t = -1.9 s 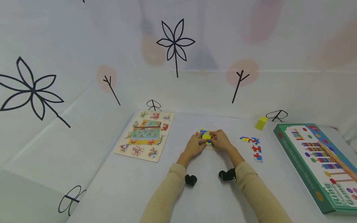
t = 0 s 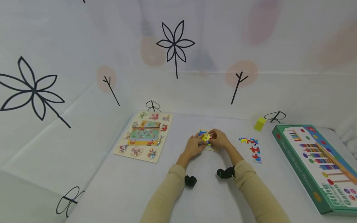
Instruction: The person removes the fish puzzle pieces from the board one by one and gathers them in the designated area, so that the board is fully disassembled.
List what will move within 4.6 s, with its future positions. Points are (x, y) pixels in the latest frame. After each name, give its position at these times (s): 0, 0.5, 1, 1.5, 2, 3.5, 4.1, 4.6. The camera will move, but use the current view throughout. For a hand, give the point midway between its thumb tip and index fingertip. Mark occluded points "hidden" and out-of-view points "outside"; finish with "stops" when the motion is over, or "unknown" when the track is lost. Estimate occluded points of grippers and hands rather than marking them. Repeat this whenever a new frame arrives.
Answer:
yellow fish-body puzzle piece: (206, 137) (207, 137) (207, 137) (225, 137) (245, 144) (245, 148) stops
right hand: (214, 137) (214, 138) (216, 138) (232, 138) (254, 146) (254, 150) (253, 148) (226, 145)

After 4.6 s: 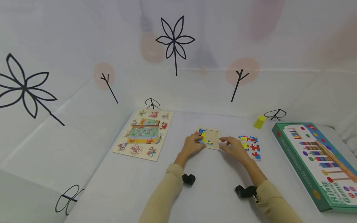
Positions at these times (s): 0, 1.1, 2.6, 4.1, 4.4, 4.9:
yellow and pale-blue edge puzzle piece: (208, 142) (208, 142) (238, 146) (245, 151) (245, 152) (244, 154)
right hand: (226, 143) (214, 143) (245, 147) (253, 153) (253, 154) (250, 156)

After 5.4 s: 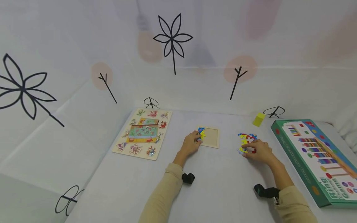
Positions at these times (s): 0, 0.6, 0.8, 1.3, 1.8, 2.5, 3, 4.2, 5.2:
right hand: (249, 152) (250, 153) (250, 152) (256, 150) (250, 152) (249, 135) (239, 131) (206, 129) (208, 130)

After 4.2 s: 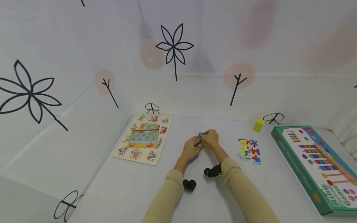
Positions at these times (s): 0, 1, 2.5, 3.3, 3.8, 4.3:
blue corner puzzle piece: (201, 134) (203, 135) (234, 140) stops
right hand: (206, 134) (209, 135) (242, 141) (215, 138) (207, 141) (207, 139)

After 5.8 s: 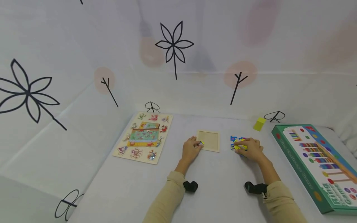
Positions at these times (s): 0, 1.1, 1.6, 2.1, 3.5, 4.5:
pale-blue and yellow corner puzzle piece: (200, 144) (200, 144) (201, 144) (201, 143) (236, 154) (236, 153)
right hand: (241, 148) (216, 139) (207, 145) (207, 143) (241, 154) (241, 156)

